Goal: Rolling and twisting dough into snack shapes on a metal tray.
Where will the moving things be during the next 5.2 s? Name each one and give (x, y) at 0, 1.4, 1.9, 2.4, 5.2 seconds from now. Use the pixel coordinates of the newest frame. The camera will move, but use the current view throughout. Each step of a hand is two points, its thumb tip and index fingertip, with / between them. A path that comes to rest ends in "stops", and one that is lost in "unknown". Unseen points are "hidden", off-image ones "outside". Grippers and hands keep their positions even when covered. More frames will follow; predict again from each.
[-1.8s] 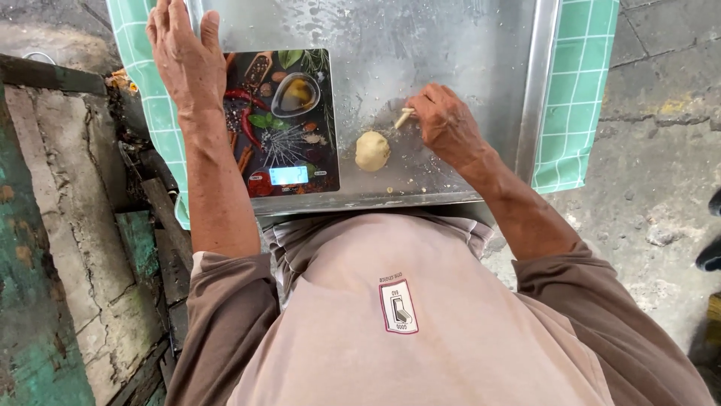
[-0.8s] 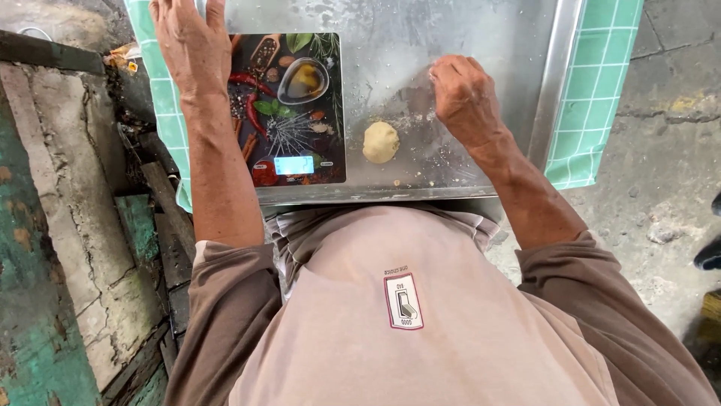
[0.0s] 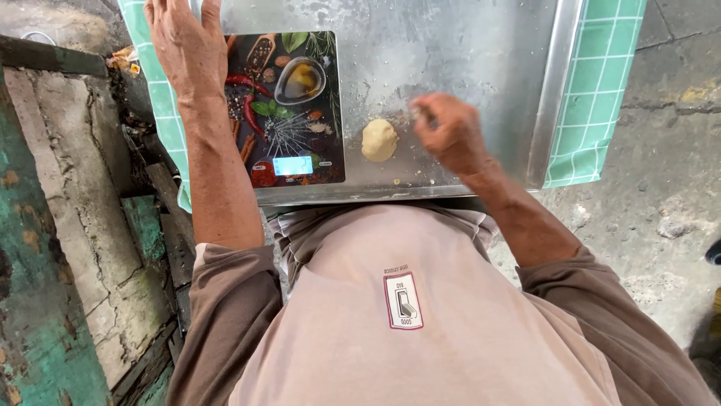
right hand: (422, 110)/(416, 103) (408, 34)/outside (408, 136)/(419, 83) unknown

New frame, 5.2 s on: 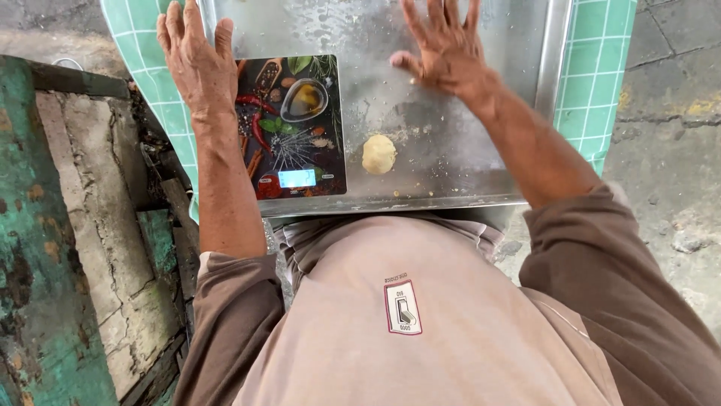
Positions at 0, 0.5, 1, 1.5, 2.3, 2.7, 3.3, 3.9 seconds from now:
small strip of pale dough: hidden hidden hidden hidden hidden (427, 71) (411, 57) (478, 47)
right hand: (394, 64)/outside (416, 108)/(429, 46) (389, 54)/outside (391, 62)/outside (376, 48)/outside (434, 76)/(440, 50) (391, 21)/outside (386, 60)/outside

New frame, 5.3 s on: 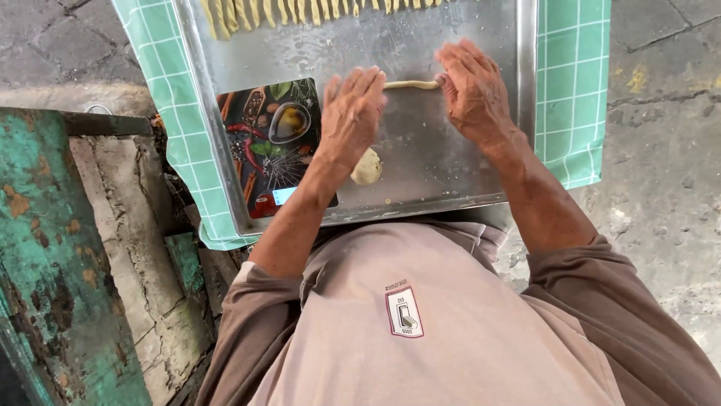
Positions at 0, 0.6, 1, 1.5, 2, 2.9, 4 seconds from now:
small strip of pale dough: (412, 85) (409, 89) (406, 91) (415, 83) (415, 80) (418, 83) (415, 121)
left hand: (379, 98)/(380, 79) (415, 120)/(400, 67) (382, 128)/(375, 93) (397, 118)/(401, 78) (401, 116)/(398, 75) (339, 131)/(333, 93) (333, 127)/(341, 94)
right hand: (438, 76)/(438, 51) (407, 80)/(419, 25) (412, 132)/(431, 90) (411, 112)/(429, 65) (408, 109)/(431, 59) (372, 136)/(393, 80) (437, 135)/(443, 110)

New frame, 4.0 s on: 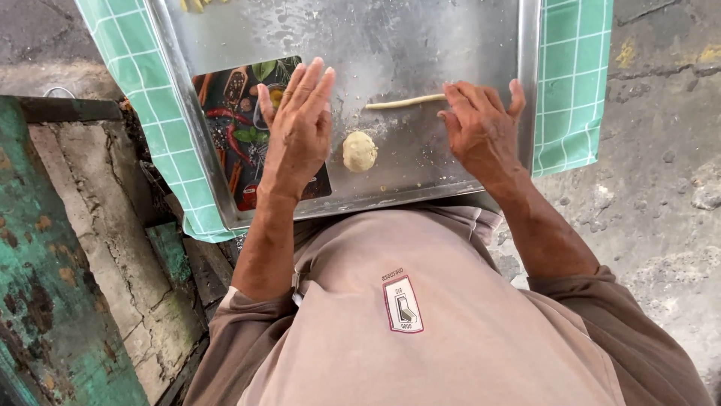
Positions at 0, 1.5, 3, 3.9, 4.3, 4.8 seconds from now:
small strip of pale dough: (415, 101) (425, 73) (426, 107) (421, 112) (407, 111) (409, 113)
left hand: (327, 110)/(335, 73) (413, 101)/(417, 90) (409, 106)/(413, 106) (408, 116)/(408, 110) (394, 106)/(395, 107) (387, 106)/(390, 108)
right hand: (438, 117)/(444, 89) (445, 60)/(443, 57) (437, 111)/(442, 104) (432, 105)/(436, 97) (415, 132)/(420, 112) (418, 120)/(422, 114)

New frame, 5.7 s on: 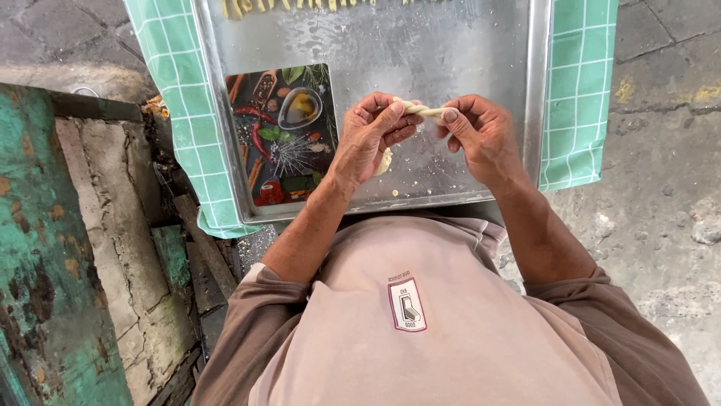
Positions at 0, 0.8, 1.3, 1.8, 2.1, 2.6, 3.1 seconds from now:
small strip of pale dough: (422, 111) (414, 109) (411, 107) (416, 99) (420, 64) outside outside
left hand: (401, 102)/(401, 106) (392, 103)/(393, 104) (386, 100)/(389, 93) (390, 97)/(391, 94) (390, 65)/(395, 63) outside outside
right hand: (443, 111)/(442, 111) (440, 109)/(440, 105) (435, 110)/(432, 106) (445, 93)/(441, 92) (449, 65)/(444, 62) outside outside

